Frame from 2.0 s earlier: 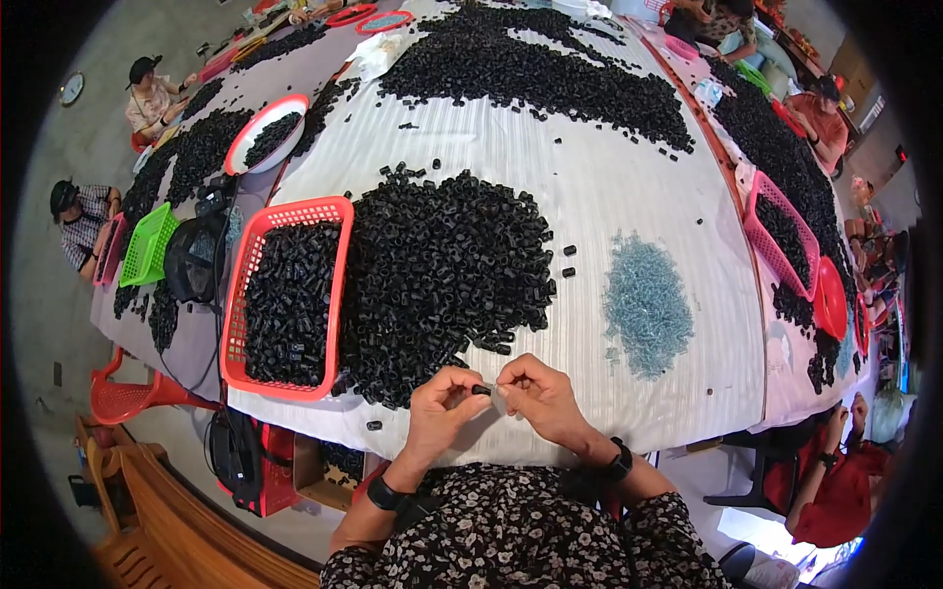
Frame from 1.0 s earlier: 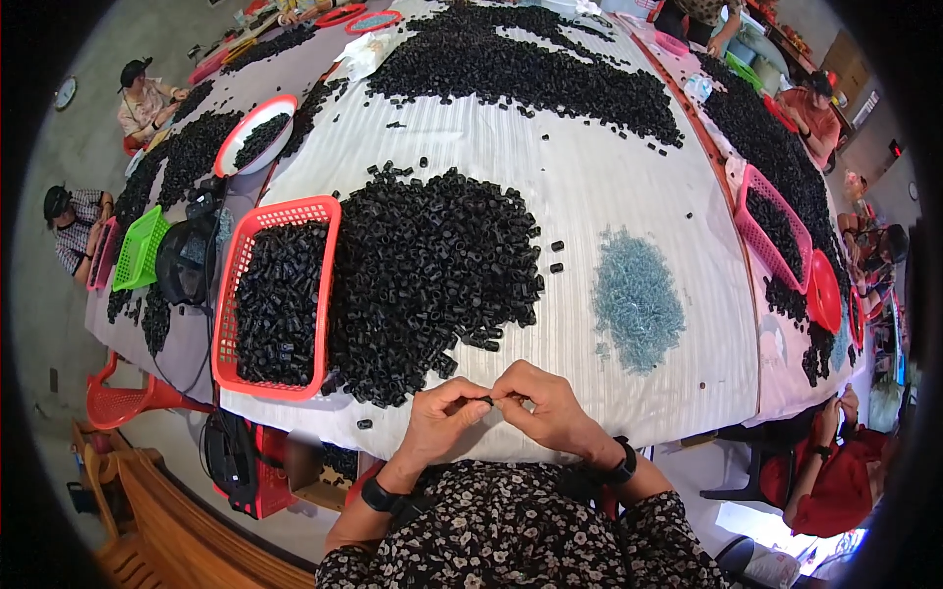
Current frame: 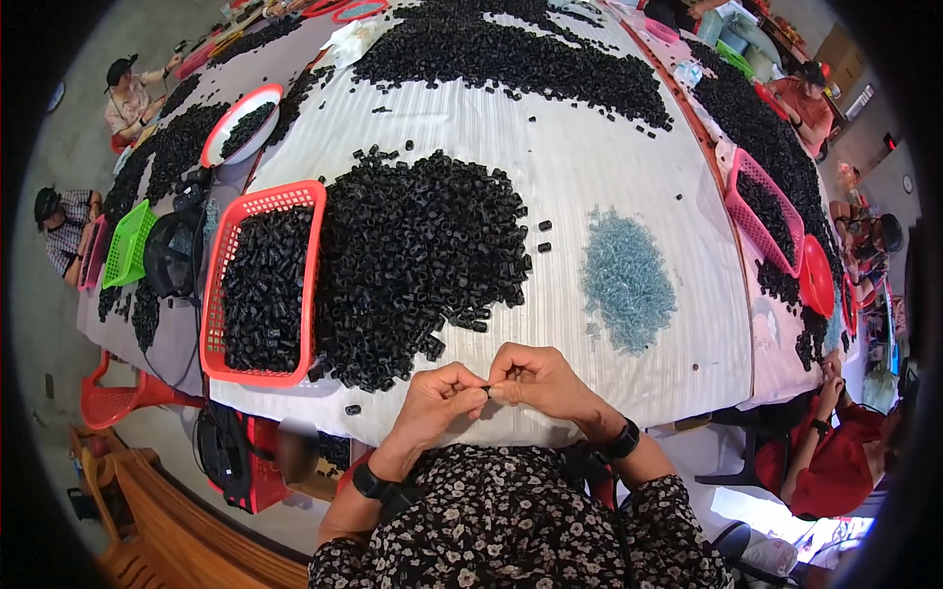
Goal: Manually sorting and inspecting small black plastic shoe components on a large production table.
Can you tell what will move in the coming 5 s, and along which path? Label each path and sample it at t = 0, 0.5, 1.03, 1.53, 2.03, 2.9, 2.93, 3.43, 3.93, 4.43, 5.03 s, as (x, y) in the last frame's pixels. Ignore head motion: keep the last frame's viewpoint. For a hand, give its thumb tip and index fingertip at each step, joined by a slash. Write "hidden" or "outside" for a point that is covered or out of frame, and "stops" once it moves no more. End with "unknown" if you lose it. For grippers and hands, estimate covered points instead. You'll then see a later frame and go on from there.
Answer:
black plastic cylindrical shell: hidden hidden (544, 377) (522, 363) stops
small black plastic plunger: hidden hidden hidden hidden hidden (529, 341) (529, 341) (512, 354) (492, 369) (483, 377) hidden
left hand: (484, 393)/(483, 391) (489, 403)/(492, 404) (471, 389)/(477, 386) (465, 393)/(474, 391) (468, 392)/(476, 392) (476, 392)/(485, 392) (475, 392)/(485, 392) (470, 389)/(479, 389) (465, 384)/(471, 377) (469, 387)/(473, 382) (469, 380)/(464, 384)
right hand: (495, 393)/(496, 390) (496, 404)/(503, 397) (546, 384)/(543, 371) (569, 349)/(574, 332) (580, 331)/(585, 329) (542, 314)/(541, 308) (542, 317)/(541, 311) (537, 351)/(533, 342) (497, 374)/(491, 366) (488, 383)/(485, 374) (470, 400)/(463, 373)

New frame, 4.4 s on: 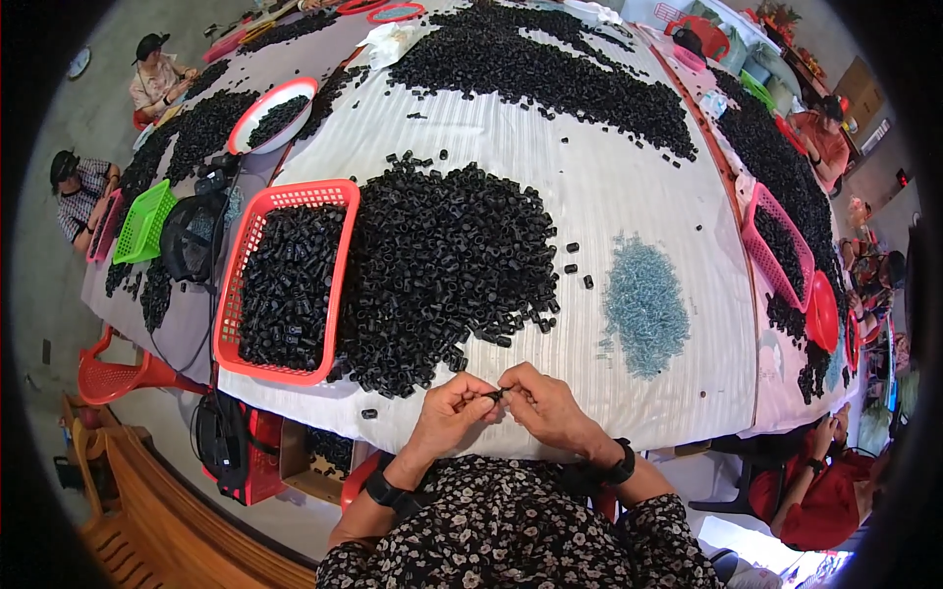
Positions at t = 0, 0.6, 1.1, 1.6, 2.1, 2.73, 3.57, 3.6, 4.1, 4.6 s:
black plastic cylindrical shell: (494, 395) hidden hidden (429, 373) hidden hidden hidden hidden hidden hidden
black plastic cylindrical shell: (546, 379) (546, 379) (546, 379) (546, 379) (546, 379) (520, 380) (482, 381) (483, 383) (483, 399) (496, 422)
tiny pale blue spring: hidden hidden hidden hidden hidden (573, 362) (501, 387) (500, 387) (490, 403) hidden
left hand: (490, 399)/(493, 394) (488, 392)/(482, 395) (482, 387)/(478, 394) (415, 356)/(414, 356) (271, 326)/(262, 320) (552, 391)/(549, 383) (472, 380)/(476, 371) (473, 382)/(476, 373) (480, 401)/(476, 394) (492, 425)/(486, 418)
right hand: (509, 396)/(506, 387) (488, 411)/(485, 384) (485, 400)/(483, 383) (591, 370)/(590, 368) (604, 358)/(603, 351) (577, 365)/(581, 359) (508, 390)/(508, 380) (507, 391)/(507, 381) (500, 404)/(497, 402) (505, 425)/(504, 419)

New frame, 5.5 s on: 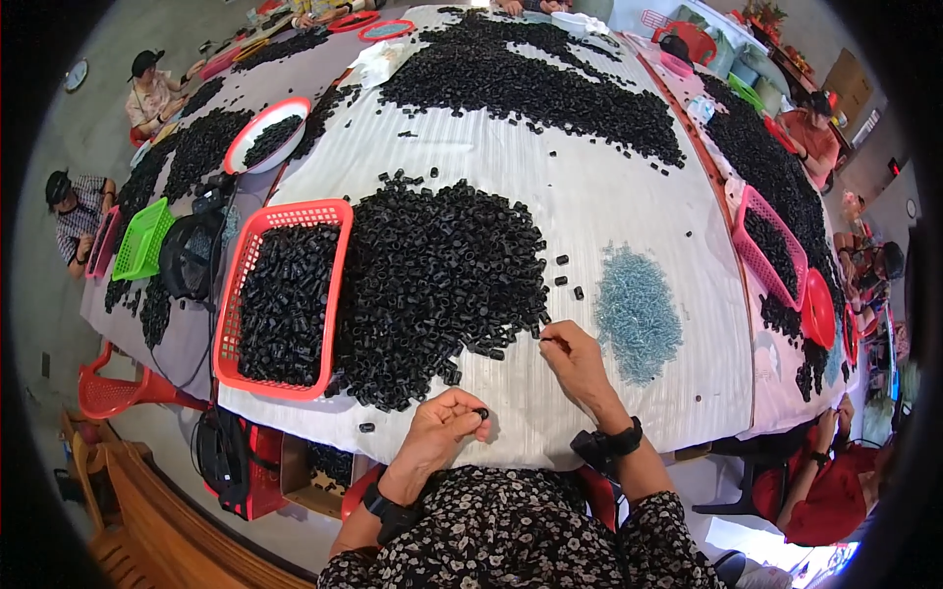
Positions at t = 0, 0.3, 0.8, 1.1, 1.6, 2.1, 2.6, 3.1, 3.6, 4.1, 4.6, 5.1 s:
black plastic cylindrical shell: (482, 414) (478, 407) (481, 407) (482, 406) (485, 406) (477, 401) (469, 395) (462, 390) hidden hidden hidden hidden
black plastic cylindrical shell: (578, 293) (578, 293) (578, 293) (578, 293) (578, 293) (578, 293) (578, 293) (578, 293) (578, 293) (578, 293) (587, 307) (482, 395)
small black plastic plunger: (542, 339) (526, 375) (512, 392) (495, 403) (490, 403) hidden hidden hidden hidden hidden hidden hidden
tiny pale blue spring: hidden hidden hidden hidden hidden hidden hidden hidden hidden (590, 350) (590, 358) (556, 379)
right hand: (544, 346)/(545, 337) (529, 378)/(523, 370) (517, 391)/(510, 383) (500, 404)/(494, 397) (497, 407)/(494, 395) (481, 425)/(480, 402) (479, 418)/(473, 403) (567, 382)/(574, 364) (600, 372)/(603, 369) (595, 364)/(597, 355) (592, 364)/(596, 359) (563, 381)/(565, 375)

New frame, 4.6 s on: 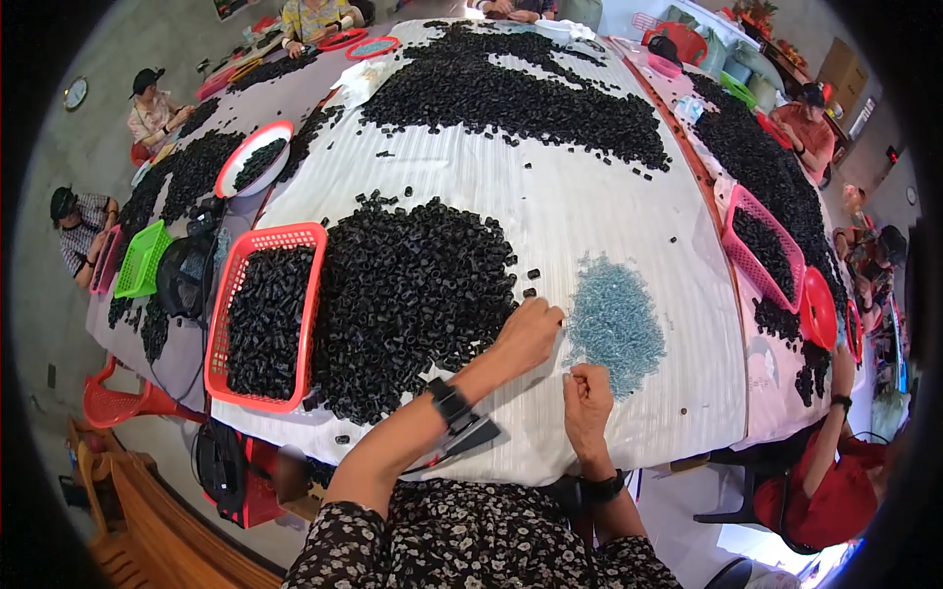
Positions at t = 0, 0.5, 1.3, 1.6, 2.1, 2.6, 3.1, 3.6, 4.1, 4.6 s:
black plastic cylindrical shell: (563, 321) (449, 410) (446, 438) (452, 443) (467, 454) (466, 441) (462, 432) stops
small black plastic plunger: hidden hidden hidden hidden hidden hidden (517, 343) (470, 422) (467, 425) hidden
tiny pale blue spring: (567, 373) (530, 394) hidden hidden hidden hidden hidden hidden hidden hidden
left hand: (548, 329)/(554, 321) (445, 414)/(450, 405) (446, 441)/(450, 434) (451, 444)/(456, 440) (461, 451)/(468, 449) (461, 438)/(469, 436) (457, 433)/(466, 431) (452, 426)/(459, 419) (457, 429)/(462, 423) (462, 429)/(464, 424)
right hand: (569, 378)/(573, 373) (537, 397)/(538, 391) (458, 440)/(456, 435) (461, 447)/(462, 445) (476, 442)/(482, 440) (526, 311)/(526, 300) (517, 350)/(518, 347) (474, 423)/(473, 413) (473, 430)/(472, 423) (470, 435)/(470, 428)

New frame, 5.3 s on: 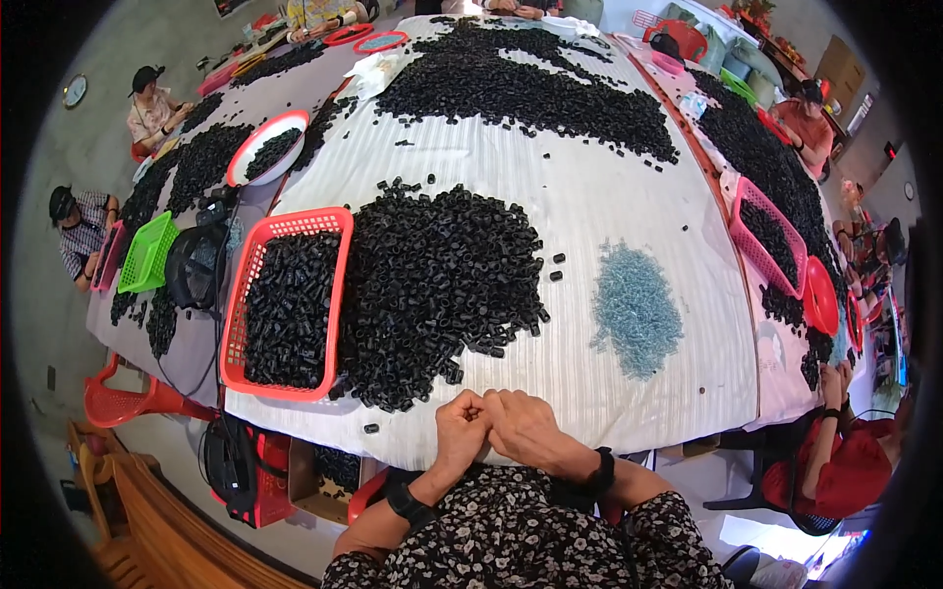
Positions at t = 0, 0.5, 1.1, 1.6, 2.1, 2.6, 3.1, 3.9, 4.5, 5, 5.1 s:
tiny pale blue spring: hidden hidden hidden hidden hidden (538, 366) (509, 404) hidden hidden hidden (505, 406)
left hand: (495, 408)/(488, 414) (493, 406)/(486, 412) (490, 405)/(488, 407) (489, 407)/(490, 407) (401, 379)/(397, 377) (354, 352)/(348, 338) (504, 408)/(501, 401) (505, 398)/(505, 407) (472, 390)/(467, 386) (464, 379)/(458, 381) (463, 380)/(459, 381)
right hand: (495, 422)/(495, 409) (490, 420)/(488, 400) (594, 353)/(601, 345) (570, 365)/(571, 354) (549, 369)/(550, 368) (541, 373)/(545, 366) (515, 407)/(511, 397) (545, 389)/(550, 372) (518, 416)/(508, 407) (516, 407)/(512, 399) (513, 408)/(511, 401)

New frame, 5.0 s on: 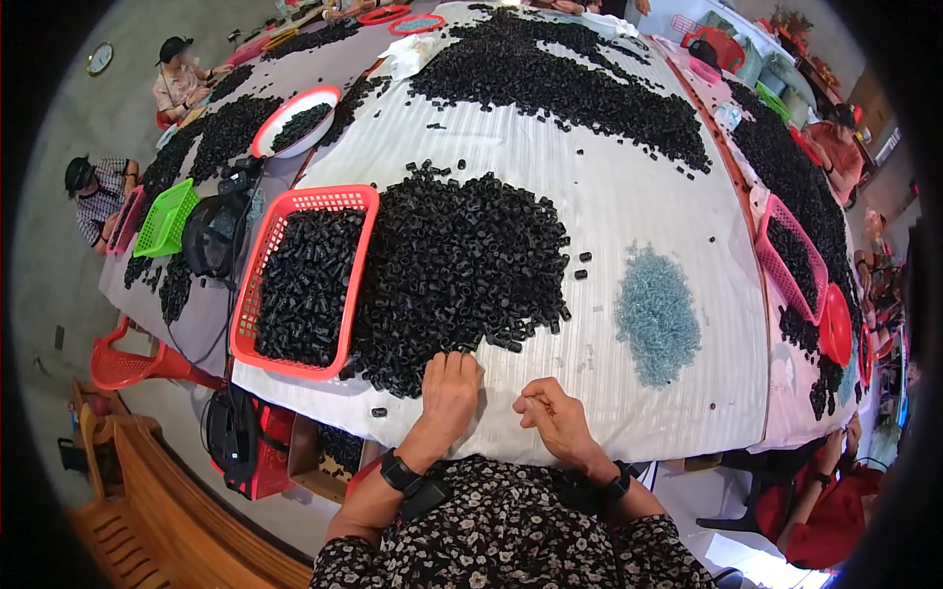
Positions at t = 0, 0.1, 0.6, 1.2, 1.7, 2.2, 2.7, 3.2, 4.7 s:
black plastic cylindrical shell: hidden hidden (482, 373) (492, 392) (482, 389) (488, 389) (494, 399) (501, 414) (495, 408)
tiny pale blue spring: hidden (516, 402) (527, 390) (499, 388) (489, 389) (502, 386) (501, 397) hidden hidden
left hand: (477, 371)/(472, 372) (476, 371)/(472, 372) (483, 381)/(479, 368) (490, 398)/(489, 386) (490, 395)/(485, 385) (490, 398)/(493, 383) (495, 404)/(494, 395) (497, 416)/(501, 410) (485, 406)/(493, 404)
right hand: (527, 404)/(524, 395) (524, 405)/(522, 398) (531, 395)/(527, 388) (504, 387)/(504, 384) (497, 392)/(496, 386) (509, 388)/(509, 383) (507, 400)/(506, 398) (507, 415)/(509, 411) (505, 405)/(503, 393)

